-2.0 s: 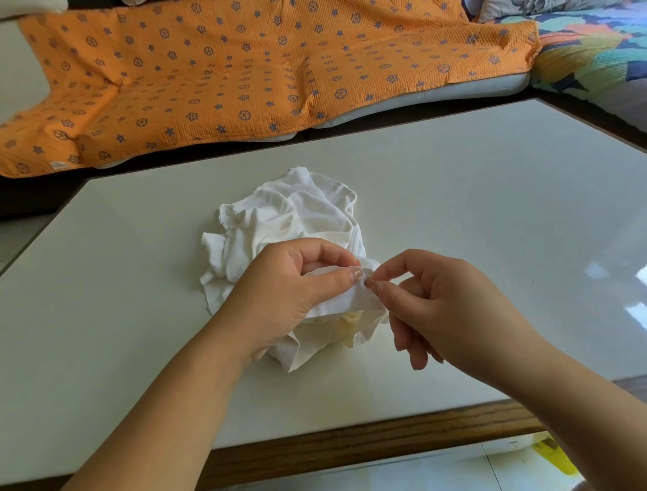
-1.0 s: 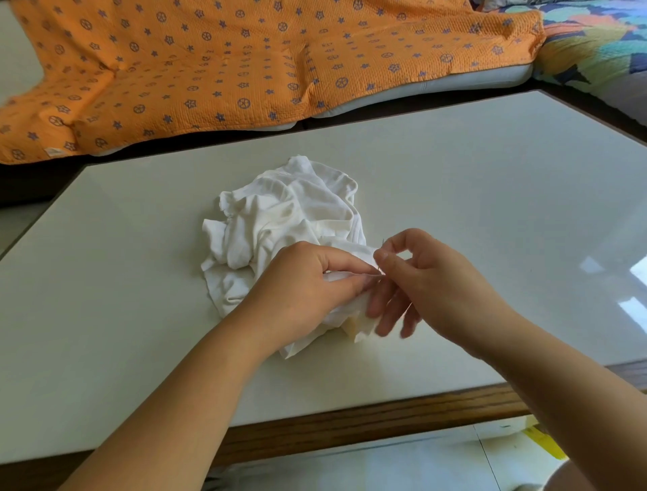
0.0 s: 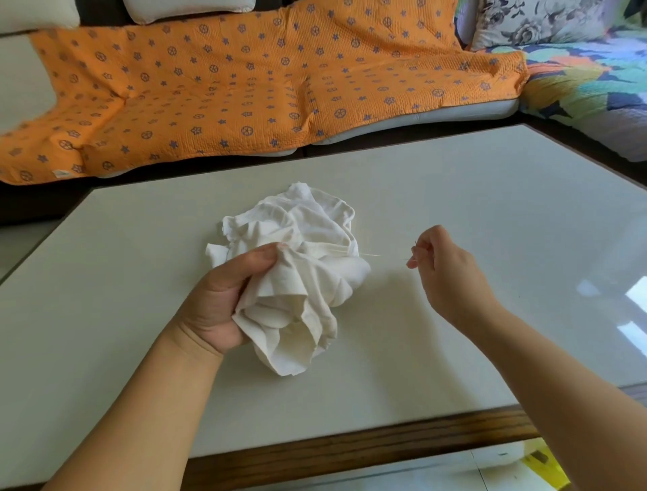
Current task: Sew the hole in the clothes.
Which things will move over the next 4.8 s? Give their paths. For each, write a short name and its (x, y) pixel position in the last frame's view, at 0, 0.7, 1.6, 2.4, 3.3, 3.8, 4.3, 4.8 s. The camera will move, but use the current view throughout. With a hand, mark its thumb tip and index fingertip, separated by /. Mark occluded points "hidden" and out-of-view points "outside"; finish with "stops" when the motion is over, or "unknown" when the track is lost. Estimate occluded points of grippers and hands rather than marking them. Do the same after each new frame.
white garment: (295, 268) (290, 269) (291, 253) (292, 252) (291, 253) (291, 254) (290, 256) (289, 260)
sewing needle with white thread: (416, 244) (420, 255) (357, 275) (359, 293) (359, 295) (358, 289) (361, 292) (362, 293)
left hand: (281, 258)/(308, 248) (278, 249)/(301, 240) (345, 299)/(350, 295) (343, 293)/(350, 292) (349, 295)/(356, 296) (346, 293)/(354, 294) (354, 298)/(356, 300) (361, 301)/(362, 303)
right hand: (426, 247)/(422, 253) (425, 255)/(422, 260) (365, 285)/(365, 297) (375, 299)/(362, 304) (372, 297)/(362, 306) (374, 295)/(362, 303) (369, 293)/(364, 308) (371, 293)/(361, 299)

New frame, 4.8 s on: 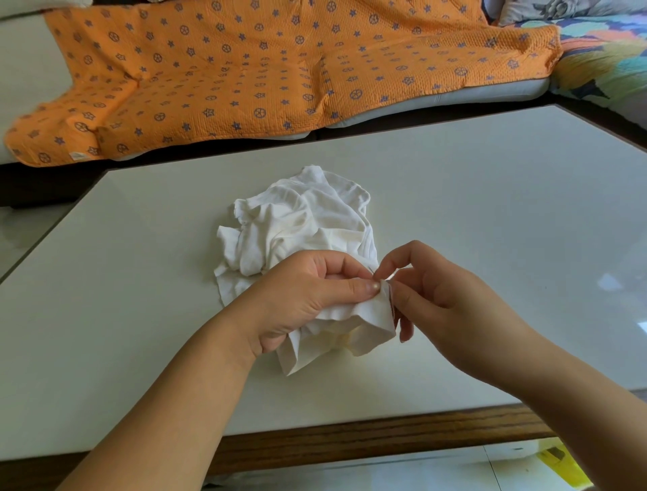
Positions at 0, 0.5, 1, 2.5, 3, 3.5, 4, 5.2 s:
white garment: (303, 243) (303, 243) (303, 241) (304, 254) (301, 229) (301, 235) stops
sewing needle with white thread: (380, 279) (376, 267) (453, 207) (455, 240) (387, 249) (411, 244) (437, 224) (385, 278)
left hand: (378, 288)/(379, 290) (380, 282)/(384, 280) (355, 274)/(359, 271) (305, 234)/(303, 230) (364, 264)/(366, 264) (365, 279)/(369, 272) (368, 276)/(371, 271) (380, 285)/(380, 281)
right hand: (389, 279)/(378, 285) (381, 263)/(381, 273) (449, 211)/(442, 210) (460, 244)/(457, 254) (375, 262)/(379, 276) (406, 261)/(404, 270) (429, 242)/(424, 249) (393, 279)/(391, 298)

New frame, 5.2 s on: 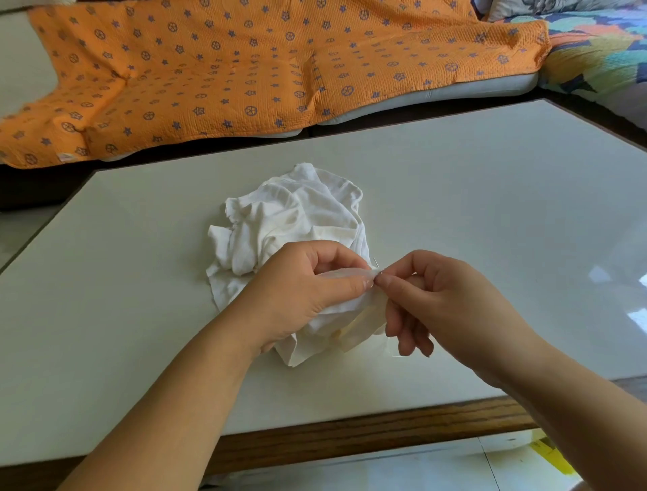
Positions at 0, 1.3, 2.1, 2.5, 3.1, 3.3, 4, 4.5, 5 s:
white garment: (293, 235) (295, 245) (299, 260) (299, 269) (292, 232) stops
sewing needle with white thread: (376, 274) (465, 204) (457, 236) (460, 237) (385, 254) (394, 253) (384, 280) (382, 280) (382, 286)
left hand: (371, 281)/(371, 277) (376, 297)/(395, 289) (317, 245)/(325, 245) (335, 254)/(338, 252) (369, 270)/(372, 269) (362, 274)/(367, 269) (369, 287)/(376, 278) stops
right hand: (384, 275)/(383, 294) (455, 212)/(447, 214) (466, 242)/(460, 247) (470, 241)/(463, 247) (390, 269)/(387, 277) (397, 270)/(394, 278) (400, 280)/(388, 288) (397, 280)/(386, 289) (392, 284)/(380, 291)

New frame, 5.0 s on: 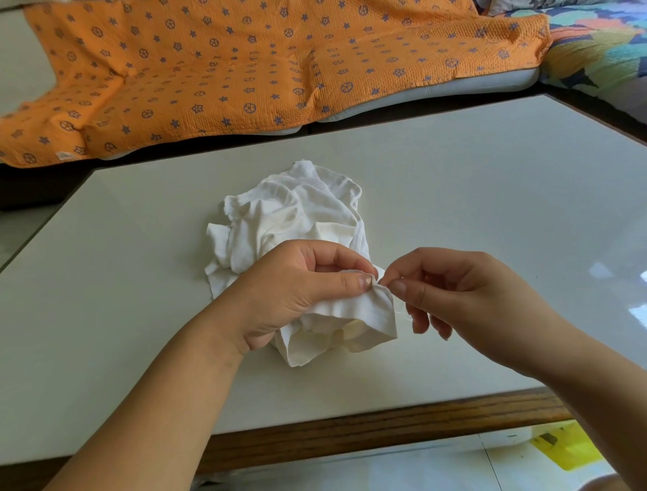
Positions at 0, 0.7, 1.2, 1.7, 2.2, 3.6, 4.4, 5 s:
white garment: (293, 233) (292, 240) (292, 242) (291, 240) (299, 271) (292, 228) stops
sewing needle with white thread: (381, 283) (379, 272) (423, 233) (474, 198) (473, 207) (383, 261) (405, 242) (375, 273)
left hand: (371, 283)/(378, 278) (379, 292)/(383, 288) (378, 291)/(379, 289) (369, 287)/(372, 289) (307, 255)/(312, 250) (364, 269)/(372, 261) (359, 271)/(365, 268) (358, 270)/(365, 270)
right hand: (391, 282)/(379, 288) (392, 286)/(383, 280) (431, 230)/(425, 240) (470, 204)/(463, 202) (489, 209)/(479, 212) (383, 272)/(382, 285) (409, 254)/(403, 264) (387, 278)/(374, 286)

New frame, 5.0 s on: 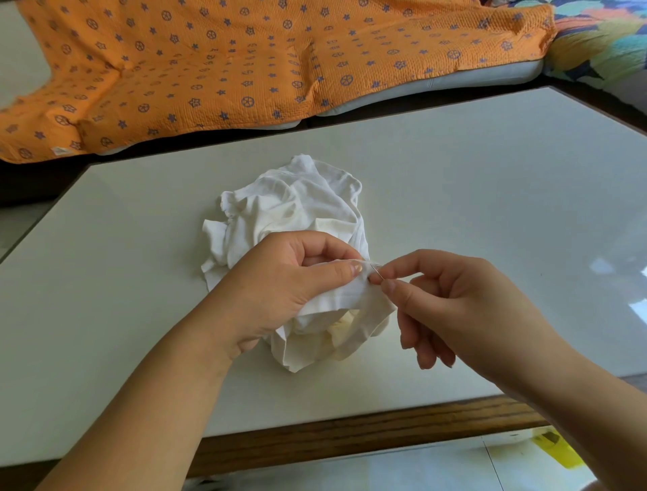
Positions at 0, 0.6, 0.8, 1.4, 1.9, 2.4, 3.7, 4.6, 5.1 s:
white garment: (291, 225) (291, 226) (291, 229) (290, 239) (291, 240) (290, 235) stops
sewing needle with white thread: (375, 272) (373, 274) (377, 272) (396, 253) (459, 203) (480, 205) (377, 255) (376, 275) (376, 276)
left hand: (358, 268)/(365, 268) (365, 273)/(372, 271) (375, 277)/(380, 279) (379, 286)/(398, 280) (379, 287)/(391, 280) (353, 281)/(372, 280) (359, 277)/(369, 274) (352, 274)/(359, 273) (355, 277)/(365, 276)
right hand: (387, 277)/(374, 286) (386, 280)/(374, 291) (385, 277)/(382, 293) (388, 266)/(381, 273) (453, 210)/(449, 208) (492, 206)/(482, 210) (376, 269)/(375, 274) (388, 280)/(369, 286) (386, 285)/(370, 289)

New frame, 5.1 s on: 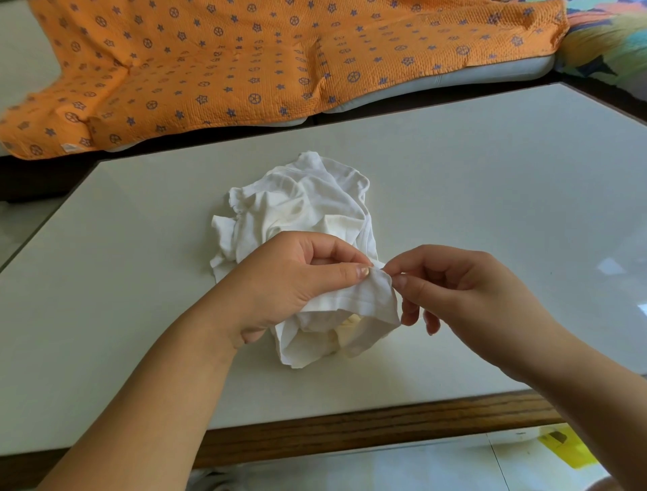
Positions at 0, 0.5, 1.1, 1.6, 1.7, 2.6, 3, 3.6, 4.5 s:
white garment: (299, 225) (297, 229) (298, 239) (303, 246) (301, 246) (332, 253) (295, 244) (348, 268) (464, 249)
sewing needle with white thread: (386, 271) (384, 274) (393, 276) (494, 217) (500, 215) (593, 220) (540, 251) outside outside
left hand: (365, 273)/(375, 272) (380, 286)/(377, 278) (394, 290)/(391, 286) (419, 288)/(422, 287) (413, 290)/(415, 289) (311, 263)/(316, 275) (409, 280)/(412, 278) outside outside
right hand: (396, 280)/(380, 284) (387, 279)/(383, 289) (399, 275)/(396, 284) (487, 223)/(484, 227) (487, 224)/(496, 222) (607, 239)/(588, 238) (541, 249)/(540, 251) outside outside

